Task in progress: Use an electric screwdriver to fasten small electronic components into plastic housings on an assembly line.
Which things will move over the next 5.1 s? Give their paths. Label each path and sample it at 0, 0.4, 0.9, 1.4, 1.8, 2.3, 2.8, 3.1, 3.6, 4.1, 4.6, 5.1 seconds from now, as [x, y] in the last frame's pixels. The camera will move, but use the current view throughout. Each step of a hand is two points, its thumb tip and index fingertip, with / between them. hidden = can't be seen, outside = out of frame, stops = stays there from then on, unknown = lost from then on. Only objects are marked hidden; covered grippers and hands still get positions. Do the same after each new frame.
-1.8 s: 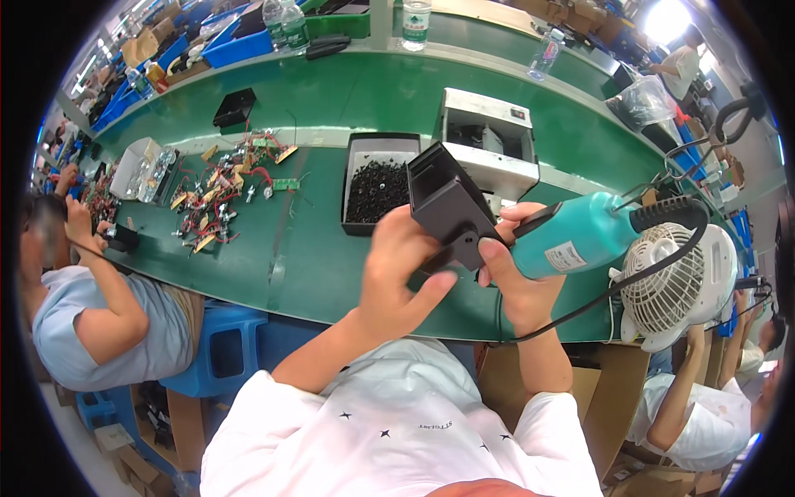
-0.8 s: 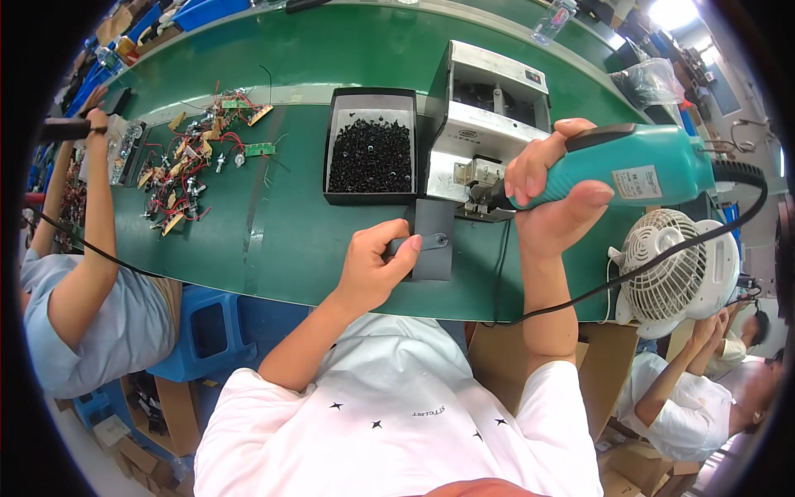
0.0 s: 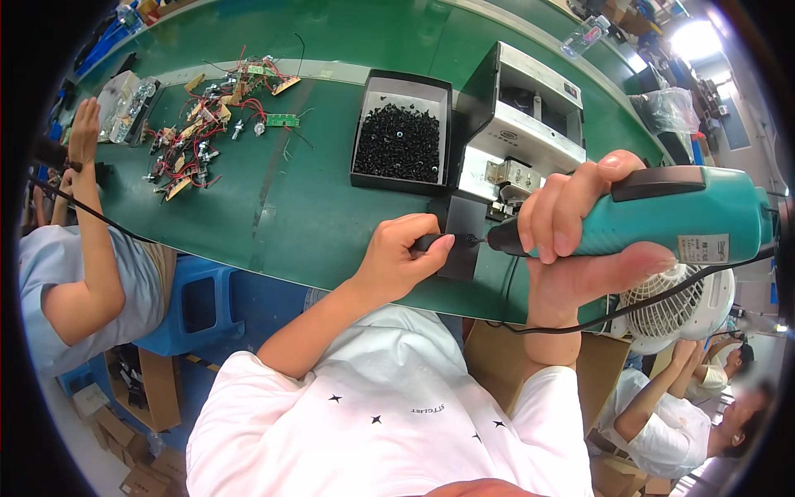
teal electric screwdriver: [646, 217] [639, 219] [662, 257] [648, 273] [640, 278] [661, 255] [618, 292] [618, 292] [618, 292] [641, 262] [640, 184] [662, 212]
black plastic housing with bracket: [456, 239] [454, 239] [458, 240] [414, 23] [230, 22] stops
black plastic housing with bracket: hidden hidden [642, 151] [642, 151] [642, 151] [628, 98] [617, 85] [592, 131] [553, 145] [445, 245] [448, 237] [452, 244]
left hand: [442, 245]/[427, 249] [443, 248]/[427, 249] [452, 271]/[445, 217] outside [541, 155]/[552, 128] [578, 287]/[620, 236] [580, 119]/[579, 85] [543, 173]/[550, 165] [528, 170]/[520, 180] [432, 263]/[420, 268] [434, 253]/[423, 259] [441, 260]/[427, 264]
right hand: [682, 289]/[608, 152] [656, 288]/[552, 169] [654, 327]/[582, 208] [647, 319]/[603, 255] [653, 257]/[622, 231] [612, 105]/[638, 88] [624, 126]/[639, 91] [596, 156]/[585, 147] [580, 167]/[552, 147] [655, 296]/[626, 194] [656, 227]/[604, 118] [695, 271]/[637, 132]

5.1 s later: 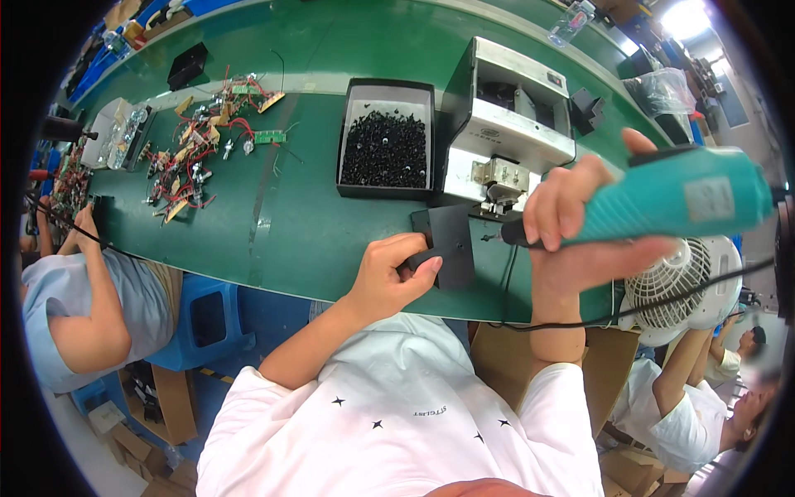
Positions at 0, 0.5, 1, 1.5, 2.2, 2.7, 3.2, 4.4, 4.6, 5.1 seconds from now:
teal electric screwdriver: [652, 201] [634, 211] [629, 218] [680, 298] [653, 311] [594, 195] [584, 214] [637, 172] [627, 166] [651, 217]
black plastic housing with bracket: [443, 247] [442, 246] [441, 245] [335, 27] [131, 74] stops
black plastic housing with bracket: [585, 111] [585, 111] [585, 111] [585, 111] outside [512, 195] [486, 196] [450, 245] stops
left hand: [433, 264]/[420, 269] [434, 264]/[420, 268] [448, 262]/[430, 236] [305, 15]/[305, 8] [437, 21]/[422, 11] [410, 170]/[411, 182] [454, 209]/[449, 208] [440, 253]/[427, 261] [443, 252]/[429, 260] [446, 252]/[433, 258]
right hand: [693, 262]/[620, 116] [668, 279]/[586, 123] [652, 285]/[563, 139] [687, 345]/[661, 244] [652, 335]/[634, 273] [492, 239]/[518, 164] [486, 230]/[504, 194] [666, 231]/[588, 102] [651, 222]/[572, 101] [696, 284]/[607, 119]

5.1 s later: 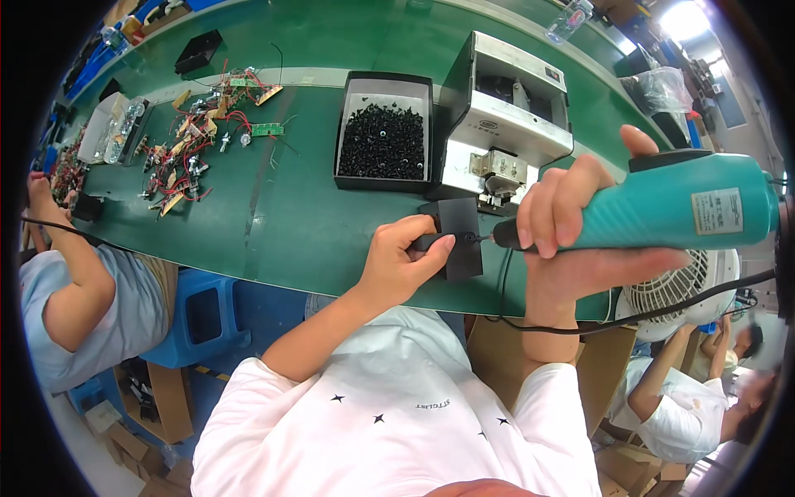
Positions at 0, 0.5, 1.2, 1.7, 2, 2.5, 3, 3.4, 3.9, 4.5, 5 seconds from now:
teal electric screwdriver: [652, 207] [625, 200] [646, 243] [686, 308] [661, 257] [638, 153] [626, 170] [629, 181] [637, 198] [633, 203] [631, 208]
black plastic housing with bracket: [453, 237] [450, 237] [446, 234] [363, 24] [360, 6] stops
left hand: [444, 246]/[431, 252] [443, 245]/[429, 252] [454, 261]/[432, 211] [349, 3]/outside outside [457, 330]/[453, 321] [473, 316]/[467, 306] [478, 304]/[471, 294] stops
right hand: [697, 275]/[608, 111] [675, 272]/[573, 118] [667, 318]/[591, 158] [676, 339]/[650, 217] [662, 280]/[625, 194] [588, 146]/[614, 142] [576, 161]/[616, 154] [573, 161]/[612, 151] [583, 182]/[616, 159] [641, 221]/[626, 157] [595, 119]/[593, 116]

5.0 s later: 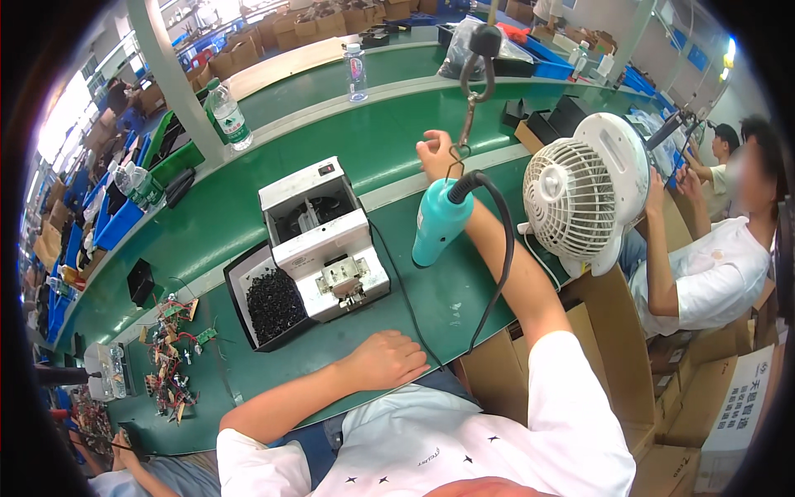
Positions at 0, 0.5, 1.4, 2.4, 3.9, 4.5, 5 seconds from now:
teal electric screwdriver: [439, 221] [439, 221] [439, 221] [439, 221] [453, 228] [386, 211] [435, 233]
black plastic housing with bracket: [514, 113] [498, 120] [120, 314] [99, 362] [329, 367] [333, 353] [331, 354]
left hand: [426, 364]/[413, 363] [430, 364]/[419, 362] [286, 195]/[267, 200] [288, 207]/[280, 229] [342, 361]/[332, 374] [353, 352]/[342, 367] [355, 349]/[346, 363]
right hand: [423, 140]/[424, 136] [509, 112]/[516, 111] [355, 140]/[336, 100] [330, 205]/[318, 189] [463, 261]/[381, 205] [348, 267]/[315, 199] [444, 277]/[321, 193]

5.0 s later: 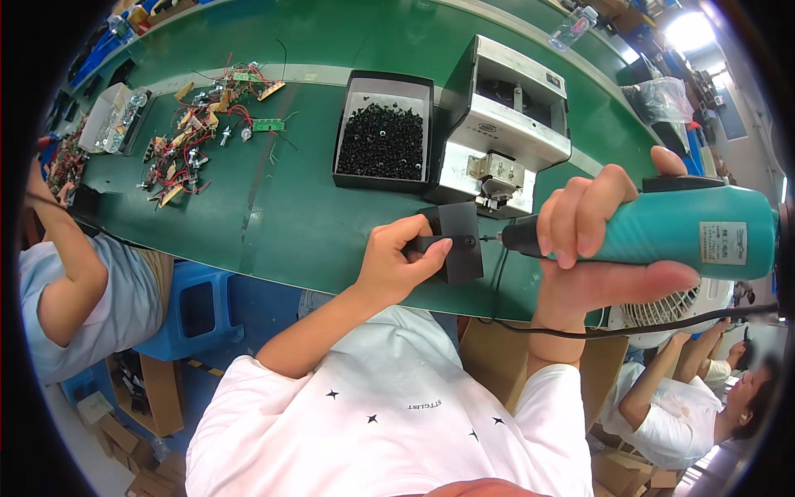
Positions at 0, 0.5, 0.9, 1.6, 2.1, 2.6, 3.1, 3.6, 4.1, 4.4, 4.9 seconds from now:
teal electric screwdriver: [658, 231] [633, 216] [617, 211] [651, 317] [658, 301] [727, 214] [757, 223] [754, 218] [751, 213] [718, 181] [708, 176]
black plastic housing with bracket: [452, 242] [452, 239] [450, 240] [412, 244] [388, 31] hidden hidden hidden hidden hidden hidden
left hand: [443, 248]/[422, 255] [443, 248]/[423, 254] [444, 253]/[426, 249] [436, 260]/[408, 187] [370, 21]/[367, 20] [578, 140]/[594, 102] [615, 225]/[621, 182] [616, 217]/[611, 191] [614, 222]/[605, 184] [592, 226]/[599, 196] [589, 231]/[596, 211]
right hand: [705, 288]/[655, 129] [680, 282]/[600, 125] [656, 281]/[572, 129] [675, 385]/[689, 261] [669, 352]/[656, 248] [752, 238]/[739, 157] unknown

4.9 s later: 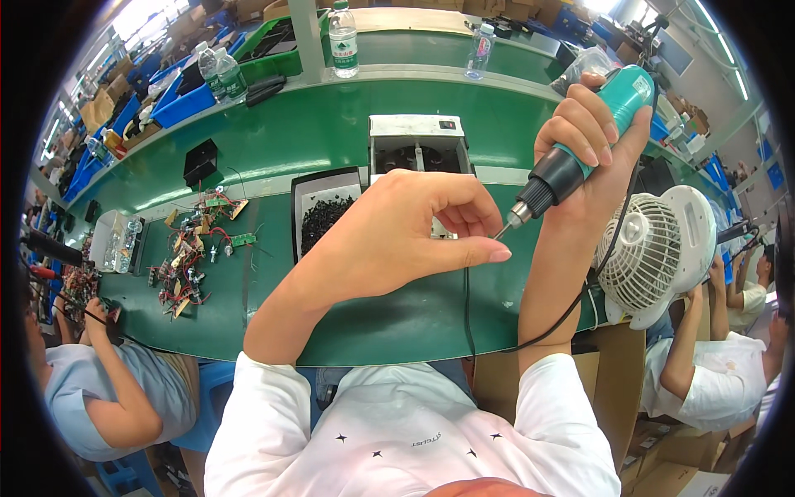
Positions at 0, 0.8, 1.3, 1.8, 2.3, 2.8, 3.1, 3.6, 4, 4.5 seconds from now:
teal electric screwdriver: [591, 137] [588, 134] [763, 250] [572, 145] [557, 180] [555, 211] [558, 226] [582, 212] [560, 204] [560, 204]
black plastic housing with bracket: hidden hidden hidden [636, 157] [636, 157] [636, 157] [636, 157] [588, 143] [528, 86] [496, 105]
left hand: [485, 256]/[486, 235] [478, 257]/[476, 247] [409, 303]/[430, 270] [433, 233]/[431, 216] [440, 285]/[427, 258] [443, 312]/[431, 279] [488, 293]/[480, 261] [521, 286]/[525, 261] [513, 144]/[512, 115] [476, 127]/[490, 128]
right hand: [647, 108]/[610, 78] [642, 105]/[604, 76] [715, 210]/[601, 217] [601, 121]/[517, 114] [588, 152]/[519, 177] [583, 220]/[505, 191] [580, 236]/[529, 181] [579, 151]/[584, 146] [539, 84]/[537, 79] [497, 155]/[498, 107]

